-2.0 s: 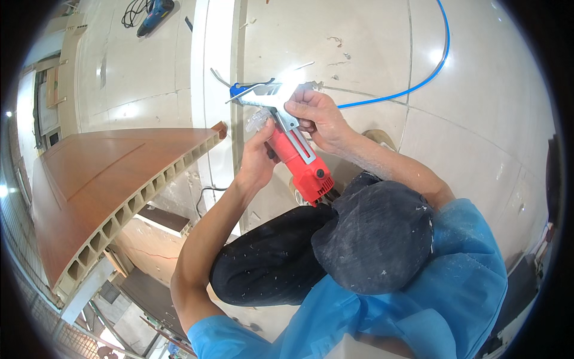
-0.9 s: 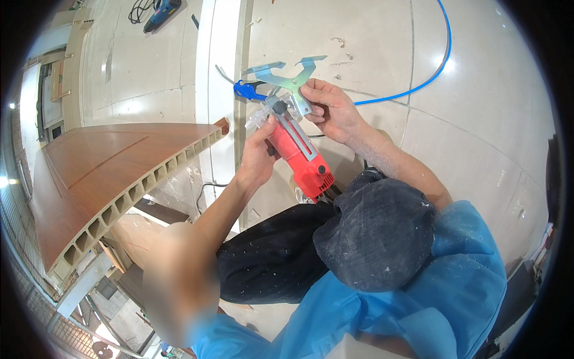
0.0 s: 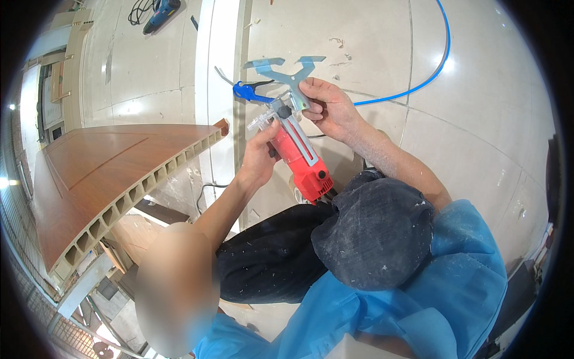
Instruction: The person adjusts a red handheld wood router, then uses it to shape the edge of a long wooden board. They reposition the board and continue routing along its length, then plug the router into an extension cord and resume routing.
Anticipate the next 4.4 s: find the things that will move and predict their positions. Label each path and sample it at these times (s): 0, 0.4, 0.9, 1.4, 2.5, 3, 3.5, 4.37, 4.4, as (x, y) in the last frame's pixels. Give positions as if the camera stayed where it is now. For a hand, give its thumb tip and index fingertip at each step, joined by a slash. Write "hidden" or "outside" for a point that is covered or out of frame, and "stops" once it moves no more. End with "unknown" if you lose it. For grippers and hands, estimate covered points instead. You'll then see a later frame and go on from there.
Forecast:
red handheld wood router: (298, 155) (298, 154) (297, 154) (297, 153) (319, 145) stops
Y-shaped metal edge guide: (289, 78) (289, 81) (280, 94) (276, 95) (319, 99) stops
left hand: (272, 120)/(283, 122) (273, 120)/(286, 122) (268, 118)/(280, 119) (269, 117)/(280, 117) (325, 128)/(318, 128) (323, 132)/(320, 125) (328, 141)/(316, 129) stops
right hand: (303, 85)/(304, 90) (302, 88)/(303, 92) (292, 101)/(292, 104) (292, 100)/(292, 102) (324, 112)/(321, 116) (324, 121)/(321, 121) (328, 119)/(325, 119) (324, 121)/(317, 117) (324, 121)/(317, 117)

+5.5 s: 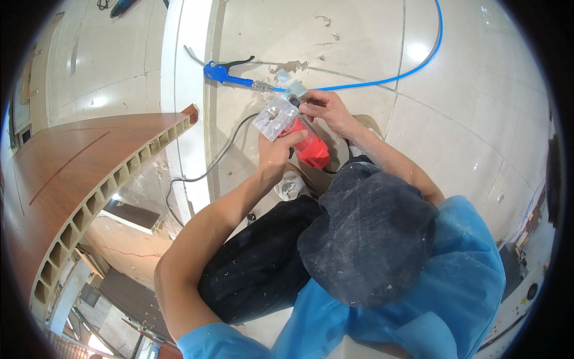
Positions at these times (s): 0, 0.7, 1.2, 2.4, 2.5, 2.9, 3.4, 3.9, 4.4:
red handheld wood router: (298, 137) (296, 136) (299, 137) (273, 134) (271, 135) (265, 130) (259, 127) (271, 113) (281, 117)
Y-shaped metal edge guide: (292, 87) (309, 75) (299, 90) (294, 107) (292, 109) (284, 105) (272, 114) (275, 79) (286, 57)
left hand: (305, 135)/(294, 117) (303, 136)/(291, 119) (308, 139)/(296, 121) (291, 151)/(273, 120) (289, 150)/(271, 122) (281, 141)/(268, 121) (271, 144)/(259, 118) (257, 165)/(259, 162) (276, 68)/(276, 68)
right hand: (301, 109)/(294, 100) (323, 90)/(315, 74) (322, 89)/(312, 82) (327, 111)/(312, 97) (325, 113)/(311, 98) (309, 115)/(302, 97) (290, 126)/(294, 108) (293, 83)/(309, 78) (289, 63)/(301, 67)

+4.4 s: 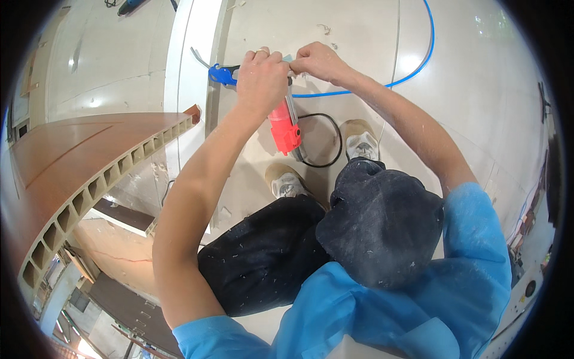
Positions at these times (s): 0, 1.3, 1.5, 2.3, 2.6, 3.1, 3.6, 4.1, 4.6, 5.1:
Y-shaped metal edge guide: (289, 63) (287, 71) (286, 70) (283, 67) (282, 64) (274, 63) (270, 64) (273, 64) (276, 68) (279, 69)
left hand: (279, 73)/(279, 72) (276, 80)/(275, 77) (275, 78)/(273, 73) (274, 71)/(272, 65) (272, 71)/(268, 65) (266, 72)/(261, 66) (262, 73)/(257, 68) (263, 74)/(261, 69) (269, 77)/(268, 72) (273, 78)/(273, 72)
right hand: (292, 69)/(302, 73) (314, 66)/(315, 61) (306, 68)/(304, 68) (281, 71)/(275, 71) (284, 74)/(280, 74) (284, 74)/(283, 74) (271, 81)/(269, 78) (272, 72)/(270, 73) (276, 78)/(274, 79) (280, 79)/(276, 78)

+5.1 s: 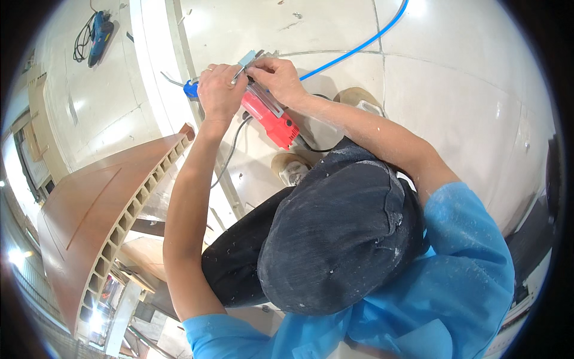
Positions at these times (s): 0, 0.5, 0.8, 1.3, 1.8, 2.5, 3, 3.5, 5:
Y-shaped metal edge guide: (246, 63) (251, 61) (252, 61) stops
right hand: (251, 72)/(249, 72) (252, 70)/(254, 72) (253, 68)/(257, 70) (258, 71)/(261, 73) (260, 70)/(262, 71) (264, 44)/(261, 43) (258, 58)/(253, 60) (257, 62)/(255, 65) (286, 46)/(283, 46)

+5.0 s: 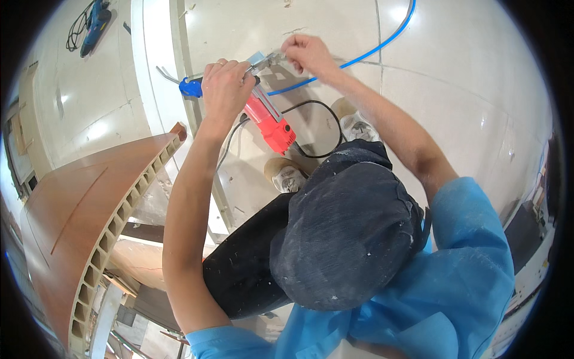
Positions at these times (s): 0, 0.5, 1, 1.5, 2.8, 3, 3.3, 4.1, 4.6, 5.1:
right hand: (288, 50)/(284, 50) (261, 68)/(261, 64) (263, 78)/(256, 71) (267, 71)/(262, 66) (262, 66)/(260, 70) (260, 66)/(260, 68) (262, 70)/(263, 71) stops

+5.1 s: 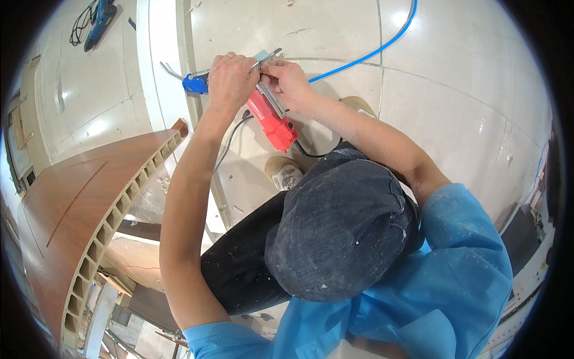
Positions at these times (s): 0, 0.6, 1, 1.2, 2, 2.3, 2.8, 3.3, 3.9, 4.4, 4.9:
red handheld wood router: (270, 117) (270, 117) (270, 117) (270, 117) (271, 117) (271, 118) (270, 120) (270, 117) (257, 109) (243, 132) (244, 134)
Y-shaped metal edge guide: (264, 57) (264, 58) (264, 57) (264, 57) (264, 58) (265, 59) (262, 63) (261, 65) (236, 28) (208, 32) (202, 38)
left hand: (254, 70)/(252, 69) (253, 70)/(251, 70) (253, 71)/(252, 65) (253, 70)/(253, 65) (252, 70)/(250, 70) (252, 70)/(250, 70) (249, 67)/(248, 61) (271, 109)/(258, 107) (239, 92)/(242, 76) (222, 116)/(223, 87) (218, 118)/(220, 91)
right hand: (262, 69)/(264, 71) (263, 66)/(265, 68) (262, 68)/(265, 70) (263, 67)/(265, 68) (260, 67)/(266, 66) (264, 64)/(262, 72) (266, 67)/(262, 74) (271, 66)/(266, 72) (245, 23)/(241, 34) outside/(214, 19) (202, 0)/(212, 21)

